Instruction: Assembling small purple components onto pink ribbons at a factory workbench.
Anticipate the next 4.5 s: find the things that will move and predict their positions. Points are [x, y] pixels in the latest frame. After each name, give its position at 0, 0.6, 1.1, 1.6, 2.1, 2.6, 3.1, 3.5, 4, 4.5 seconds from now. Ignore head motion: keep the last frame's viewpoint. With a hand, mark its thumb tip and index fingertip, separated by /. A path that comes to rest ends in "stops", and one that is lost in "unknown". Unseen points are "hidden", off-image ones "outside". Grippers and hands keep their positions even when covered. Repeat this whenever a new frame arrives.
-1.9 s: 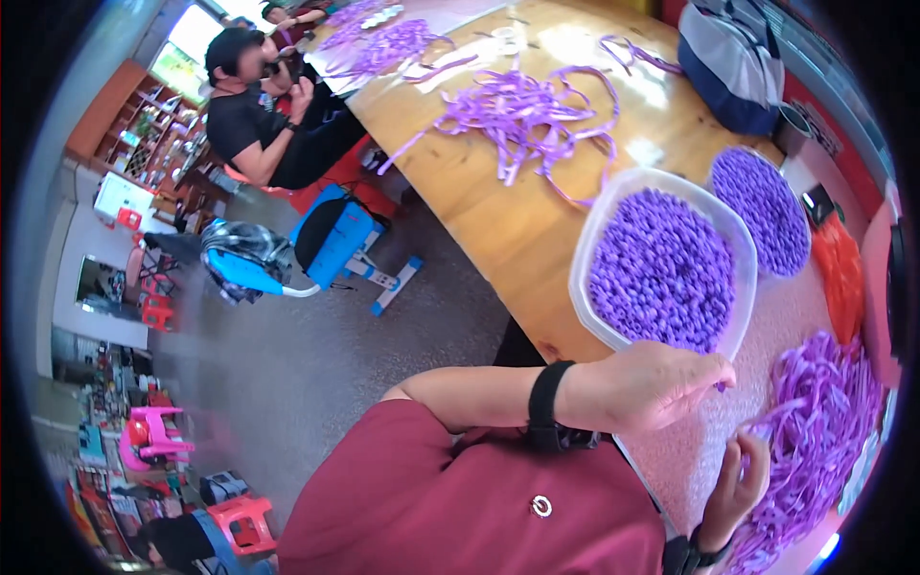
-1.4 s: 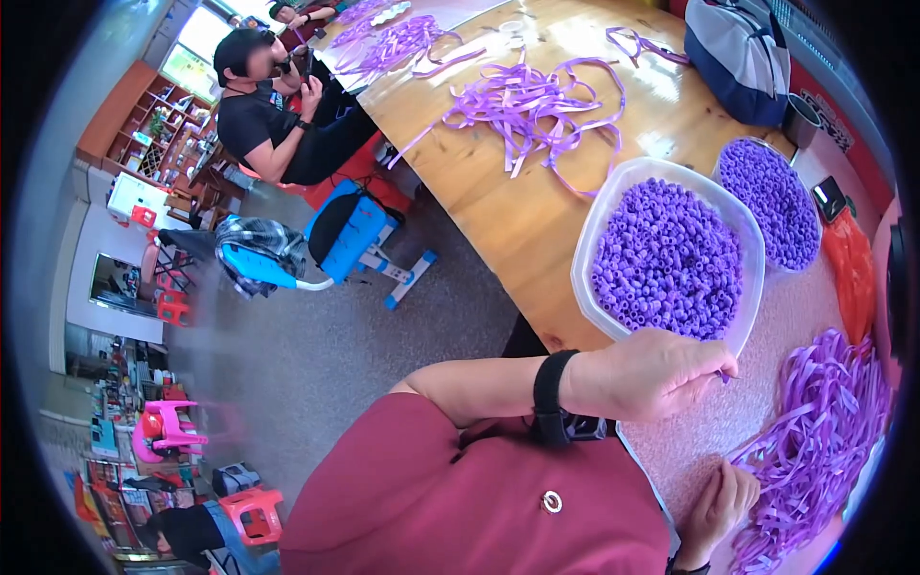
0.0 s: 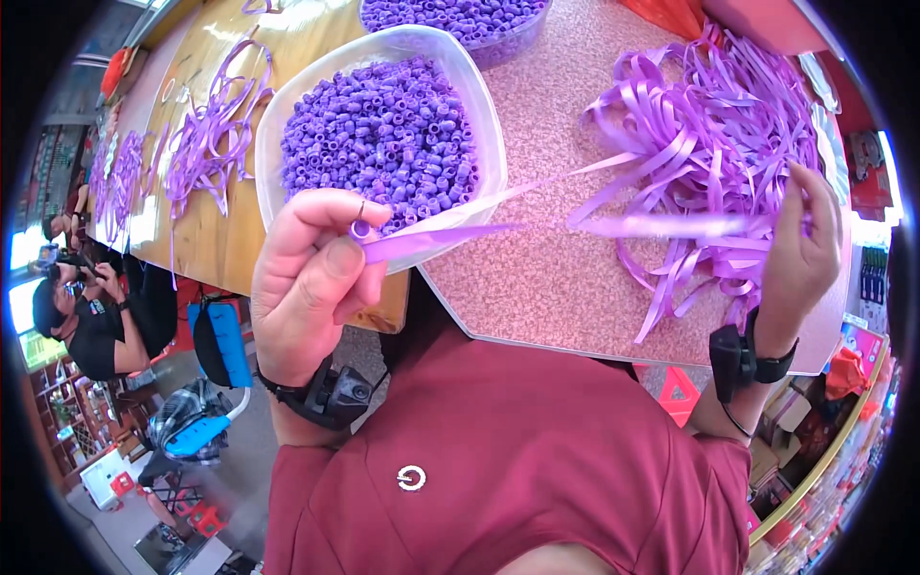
thin metal threading needle: [361, 210] hidden hidden [473, 251] [395, 229] [520, 230] [475, 228] [519, 251] [502, 286] [505, 267]
pink-purple satin ribbon: [496, 201] [472, 233] [358, 294] [495, 315] [580, 231] [523, 273] [493, 277] [520, 300] [553, 328] [549, 324]
purple barrel bead: [361, 230] [259, 288] [196, 312] [454, 276] [388, 247] [490, 253] [460, 247] [495, 267] [479, 293] [484, 276]
small purple cap bead: hidden hidden hidden hidden hidden hidden [441, 252] [472, 271] hidden hidden
left hand: [347, 245]/[374, 209] [255, 307]/[280, 271] [190, 317]/[195, 287] [433, 294]/[467, 238] [382, 264]/[395, 226] [475, 274]/[493, 225] [453, 271]/[459, 222] [483, 292]/[497, 240] [462, 303]/[493, 251] [468, 292]/[506, 236]
right hand: [789, 182]/[793, 161] [672, 150]/[670, 139] [726, 120]/[736, 94] [553, 280]/[516, 203] [828, 191]/[816, 143] [552, 276]/[516, 178] [520, 294]/[514, 264] [508, 301]/[490, 264] [543, 264]/[542, 245] [541, 262]/[541, 241]

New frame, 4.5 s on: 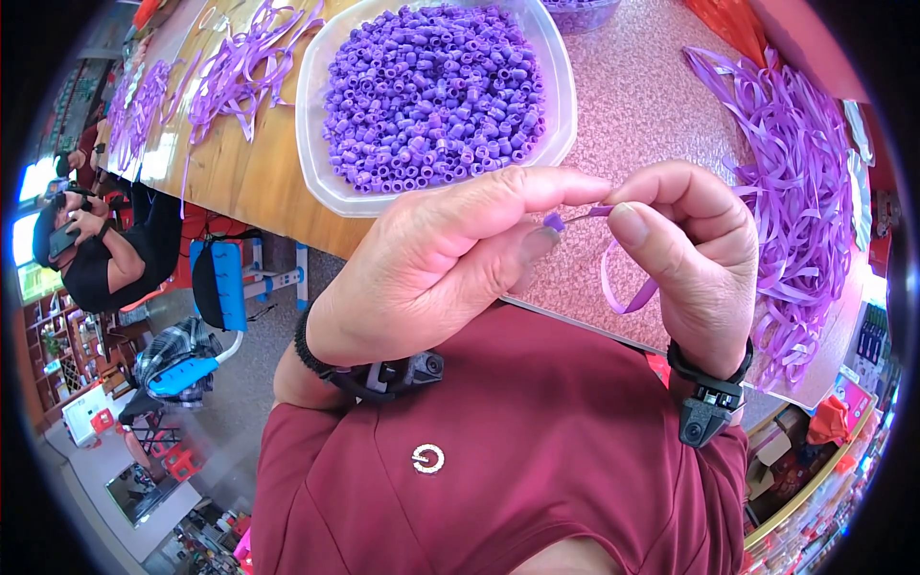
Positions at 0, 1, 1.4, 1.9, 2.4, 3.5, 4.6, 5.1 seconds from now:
thin metal threading needle: [578, 217] [587, 208] [579, 215] [519, 229] [466, 242] [492, 270] [524, 233] hidden
pink-purple satin ribbon: [615, 285] [635, 266] [642, 259] [618, 266] [580, 231] [491, 287] [547, 275] [561, 220]
purple barrel bead: [553, 223] [563, 212] [542, 224] [544, 244] hidden hidden hidden [587, 203]
small purple cap bead: hidden hidden [564, 219] [567, 248] hidden hidden hidden [604, 213]
left hand: [534, 237]/[581, 185] [552, 222]/[585, 197] [527, 239]/[540, 195] [511, 263]/[489, 264] [436, 254]/[412, 259] [474, 278]/[441, 274] [492, 234]/[474, 239] [523, 212]/[512, 163]
right hand: [619, 217]/[618, 197] [592, 229]/[601, 216] [593, 234]/[600, 219] [561, 279]/[568, 200] [690, 220]/[669, 211] [521, 292]/[491, 215] [576, 238]/[566, 248] [572, 259]/[563, 166]

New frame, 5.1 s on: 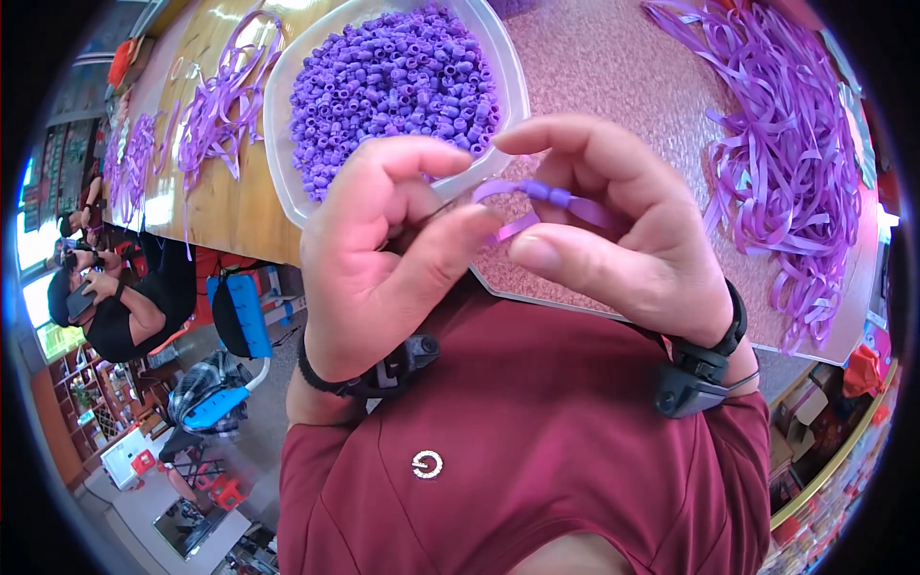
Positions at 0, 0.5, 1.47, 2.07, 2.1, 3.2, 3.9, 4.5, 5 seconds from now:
thin metal threading needle: hidden hidden [390, 36] hidden hidden [403, 118] [417, 138] hidden hidden
pink-purple satin ribbon: [515, 213] [327, 43] hidden hidden hidden hidden hidden hidden hidden
purple barrel bead: hidden hidden hidden hidden hidden [440, 104] [438, 129] [432, 160] [390, 178]
left hand: [477, 212]/[454, 165] [95, 94]/[114, 94] [385, 49]/[388, 28] [391, 110]/[398, 90] [394, 118]/[401, 94] [373, 143]/[361, 133] [397, 159]/[391, 146] [406, 183]/[403, 170] [375, 203]/[382, 164]
right hand: [529, 254]/[508, 155] [608, 134]/[583, 72] [545, 148]/[531, 133] [539, 142]/[519, 127] [538, 131]/[517, 119] [460, 76]/[431, 93] [452, 122]/[437, 115] [434, 174]/[421, 128] [485, 12]/[480, 2]

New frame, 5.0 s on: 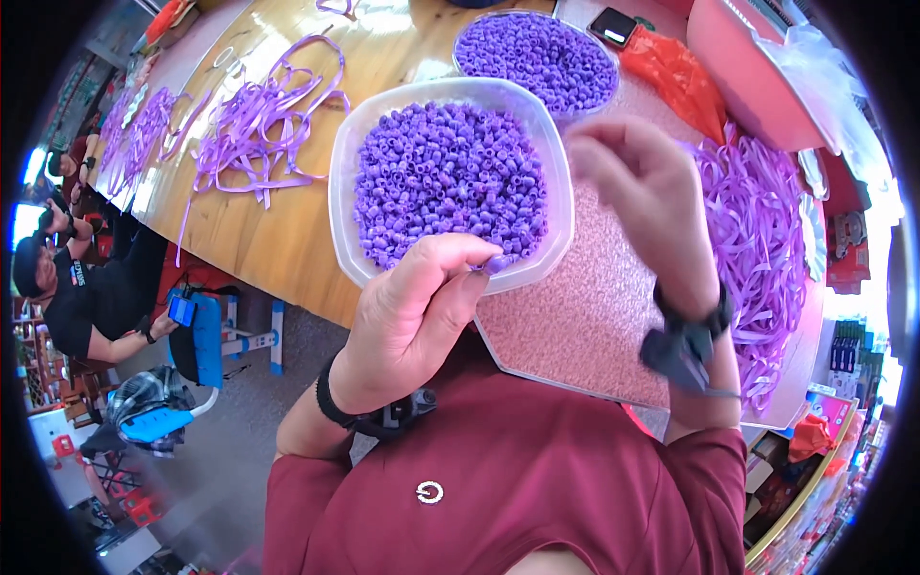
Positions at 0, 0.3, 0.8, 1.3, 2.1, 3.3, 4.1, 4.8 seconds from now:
thin metal threading needle: hidden hidden hidden hidden hidden [656, 270] [571, 296] [583, 313]
purple barrel bead: [494, 263] [471, 280] [459, 287] [418, 314] [541, 304] [638, 276] [598, 287] [565, 315]
small purple cap bead: hidden hidden hidden hidden [658, 174] [679, 273] [616, 278] [573, 318]
left hand: [475, 279]/[491, 250] [454, 290]/[467, 272] [442, 297]/[455, 281] [401, 326]/[415, 305] [515, 312]/[538, 299] [611, 288]/[630, 265] [572, 302]/[593, 249] [561, 322]/[577, 302]
right hand: [583, 154]/[575, 139] [566, 98]/[565, 84] [552, 85]/[546, 71] [548, 86]/[546, 79] [679, 175]/[659, 154] [700, 269]/[660, 257] [618, 292]/[618, 247] [690, 370]/[694, 356]

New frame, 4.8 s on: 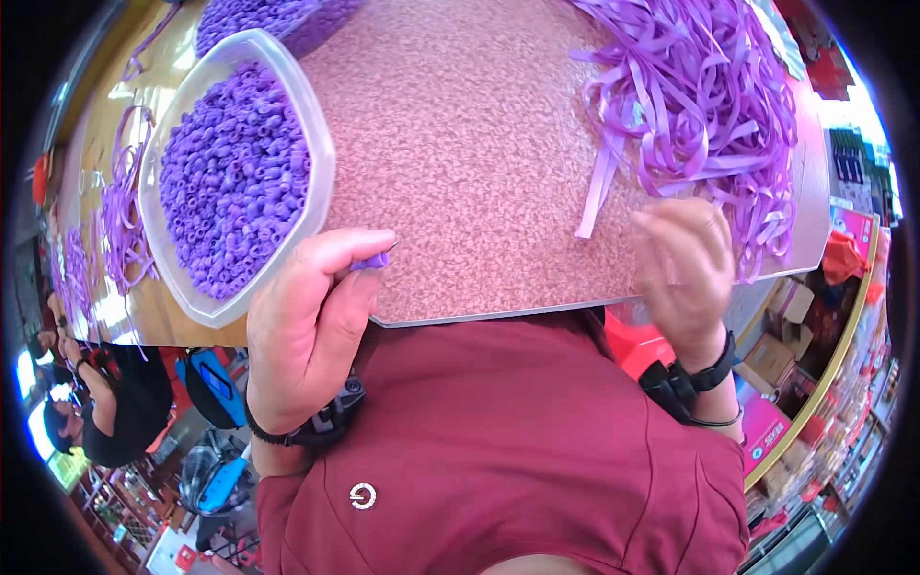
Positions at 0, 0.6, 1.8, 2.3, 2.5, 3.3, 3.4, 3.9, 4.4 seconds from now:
thin metal threading needle: [391, 246] [432, 219] [503, 180] [479, 209] [477, 239] [396, 215] [399, 213] [348, 207] [401, 222]
pink-purple satin ribbon: [599, 187] [566, 201] [475, 134] [498, 170] [509, 198] [403, 191] [389, 183] [398, 191] [426, 196]
purple barrel bead: [361, 264] [398, 236] [452, 207] hidden hidden hidden hidden [313, 245] hidden
small purple cap bead: [378, 260] [417, 231] [474, 203] [454, 229] [452, 260] [379, 248] [377, 248] [333, 234] [374, 241]
left hand: [360, 276]/[373, 236] [395, 246]/[413, 210] [453, 227]/[483, 183] [437, 251]/[457, 214] [430, 271]/[466, 253] [342, 272]/[394, 225] [345, 272]/[387, 216] [315, 264]/[334, 207] [369, 264]/[381, 213]
right hand: [649, 239]/[645, 219] [589, 206]/[587, 195] [505, 162]/[496, 144] [548, 140]/[539, 136] [554, 147]/[548, 144] [472, 244]/[424, 146] [433, 272]/[386, 177] [445, 209]/[436, 172] [455, 182]/[461, 157]

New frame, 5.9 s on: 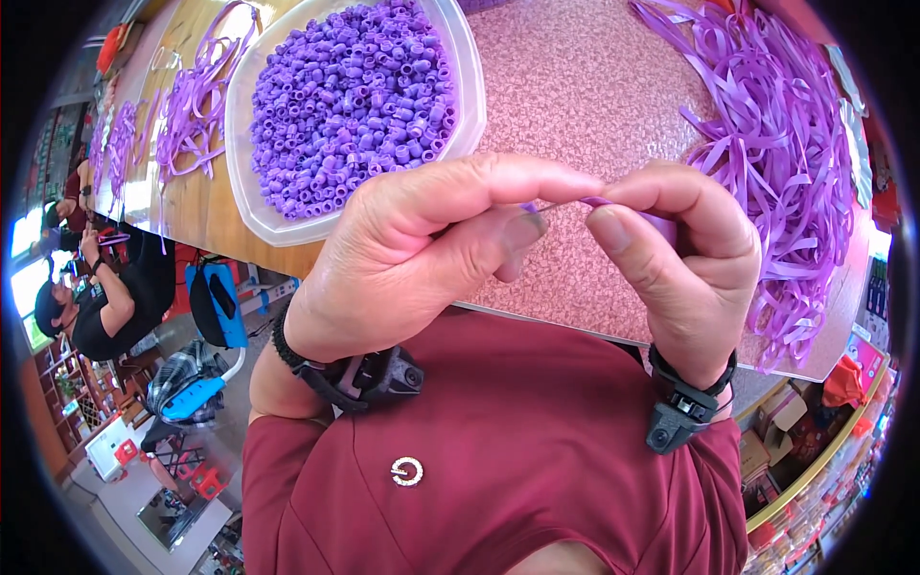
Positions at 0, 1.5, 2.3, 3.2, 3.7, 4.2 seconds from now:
thin metal threading needle: [558, 204] hidden hidden [127, 216] [256, 230] [315, 262]
pink-purple satin ribbon: [601, 203] hidden [473, 332] [258, 236] [363, 149] [322, 298]
purple barrel bead: hidden [494, 260] hidden hidden hidden [388, 279]
small purple cap bead: [529, 208] [516, 265] hidden hidden hidden [412, 282]
left hand: [528, 231]/[564, 188] [487, 279]/[425, 274] [431, 335]/[411, 337] [137, 247]/[142, 258] [234, 265]/[236, 143] [269, 302]/[274, 142]
right hand: [593, 223]/[610, 198] [512, 301]/[495, 225] [496, 332]/[499, 314] [685, 133]/[653, 120] [508, 133]/[516, 3] [369, 324]/[326, 255]

